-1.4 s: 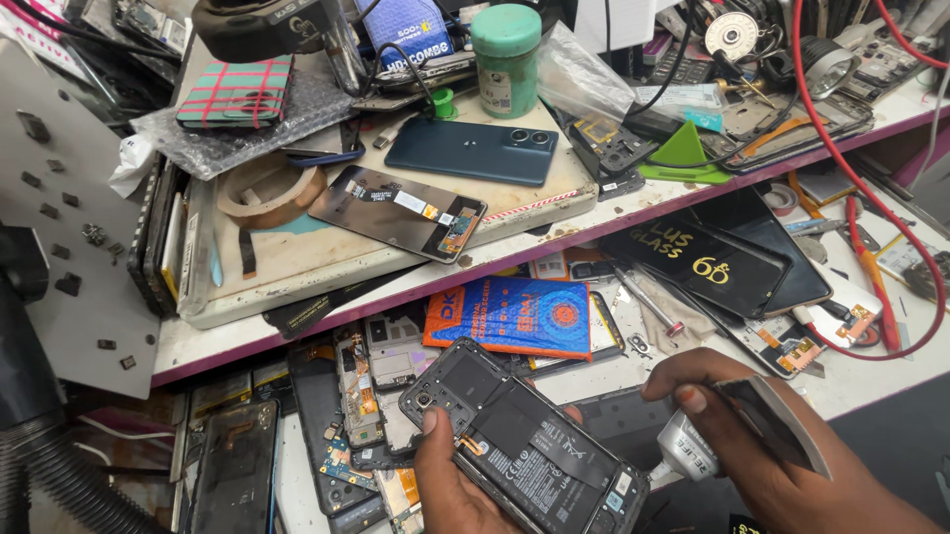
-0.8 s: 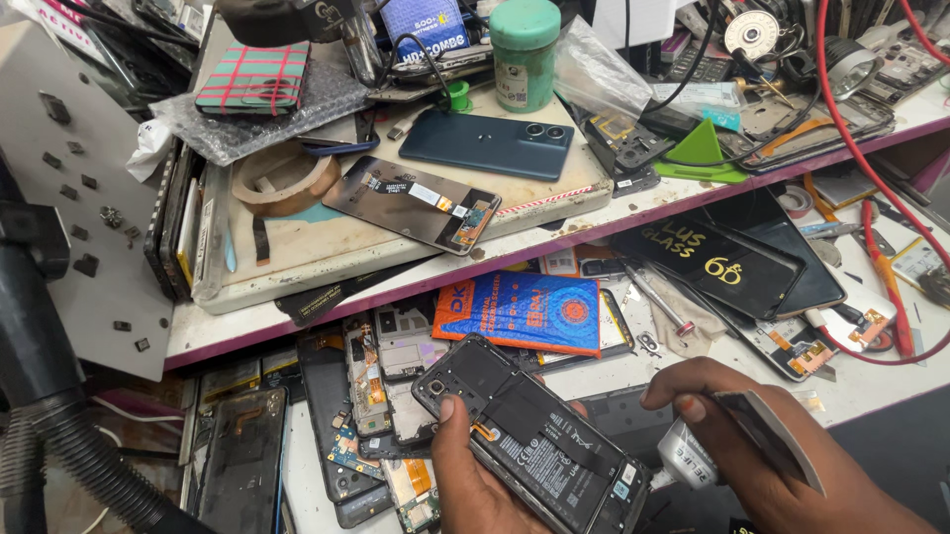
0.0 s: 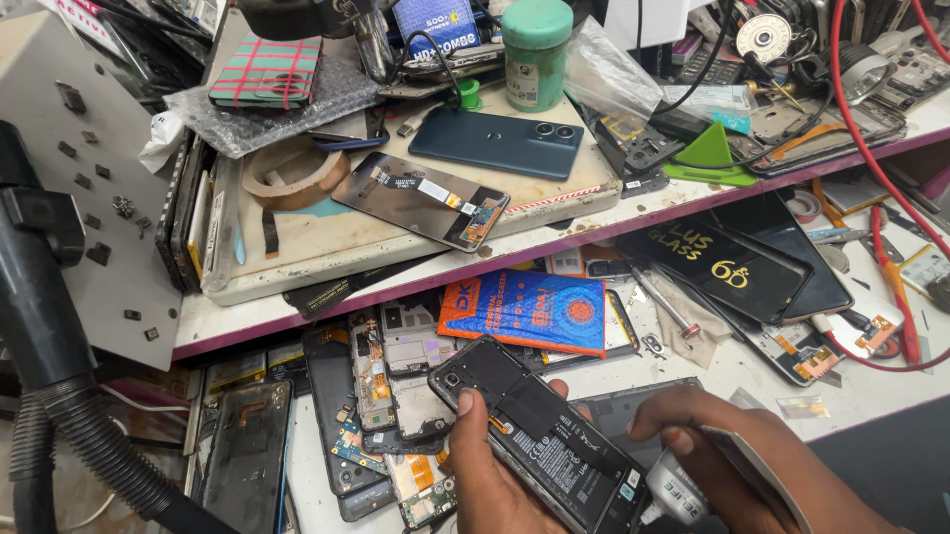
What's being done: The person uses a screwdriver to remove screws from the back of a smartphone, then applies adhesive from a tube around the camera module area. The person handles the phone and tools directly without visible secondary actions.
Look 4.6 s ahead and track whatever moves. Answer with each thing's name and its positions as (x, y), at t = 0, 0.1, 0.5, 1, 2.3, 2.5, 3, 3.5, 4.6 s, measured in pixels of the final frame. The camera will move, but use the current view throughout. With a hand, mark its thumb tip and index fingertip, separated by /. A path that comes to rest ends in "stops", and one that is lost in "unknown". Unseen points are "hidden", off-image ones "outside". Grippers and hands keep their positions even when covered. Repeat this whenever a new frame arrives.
opened black smartphone: (537, 441) (538, 441) (543, 447) (546, 456) (586, 441) (590, 442) (609, 440) (635, 436) (666, 439)
silver adhesive tube: (695, 484) (691, 488) (687, 499) (683, 519) (695, 506) (694, 505) (702, 497) (717, 486) (731, 464)
left hand: (452, 389)/(507, 374) (452, 387)/(508, 375) (459, 389)/(520, 380) (464, 398)/(519, 387) (516, 395)/(573, 395) (525, 394)/(597, 403) (544, 392)/(617, 405) (572, 386)/(635, 383) (616, 393)/(654, 393)
right hand: (672, 426)/(651, 429) (668, 431)/(648, 436) (665, 446)/(642, 448) (661, 462)/(636, 462) (667, 466)/(645, 455) (671, 461)/(648, 454) (680, 445)/(651, 447) (696, 436)/(664, 434) (712, 414)/(686, 410)

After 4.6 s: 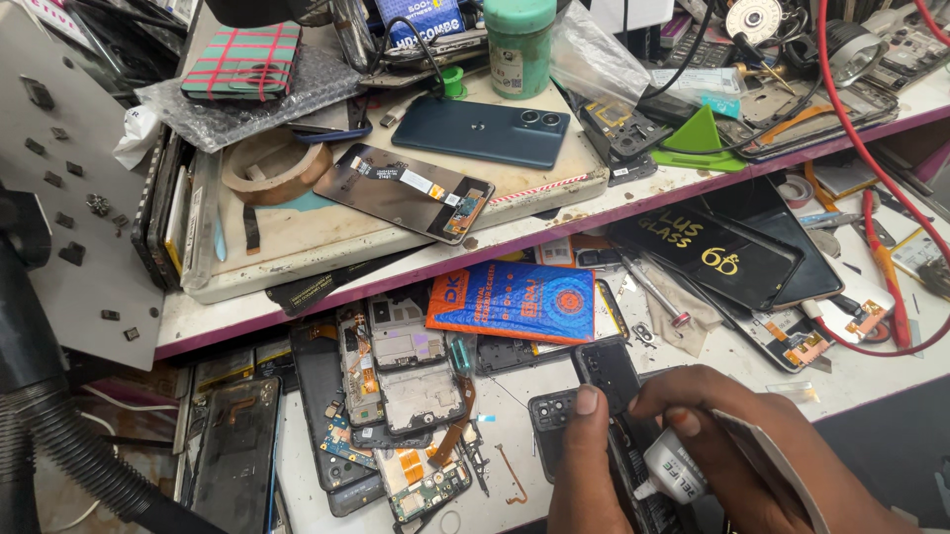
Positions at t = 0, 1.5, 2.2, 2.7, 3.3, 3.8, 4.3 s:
opened black smartphone: (628, 439) (687, 430) (718, 432) (736, 431) (755, 432) stops
silver adhesive tube: (693, 464) (749, 415) (787, 389) (813, 371) (833, 354) (851, 341) (850, 332)
left hand: (575, 393)/(619, 390) (626, 390)/(670, 394) (661, 392)/(711, 410) (682, 389)/(734, 407) (702, 392)/(755, 410) (707, 393)/(760, 413) (707, 396)/(763, 415)
right hand: (674, 413)/(650, 408) (748, 357)/(715, 355) (789, 338)/(754, 331) (823, 320)/(780, 315) (840, 300)/(796, 301) (854, 287)/(818, 288) (859, 280)/(816, 282)

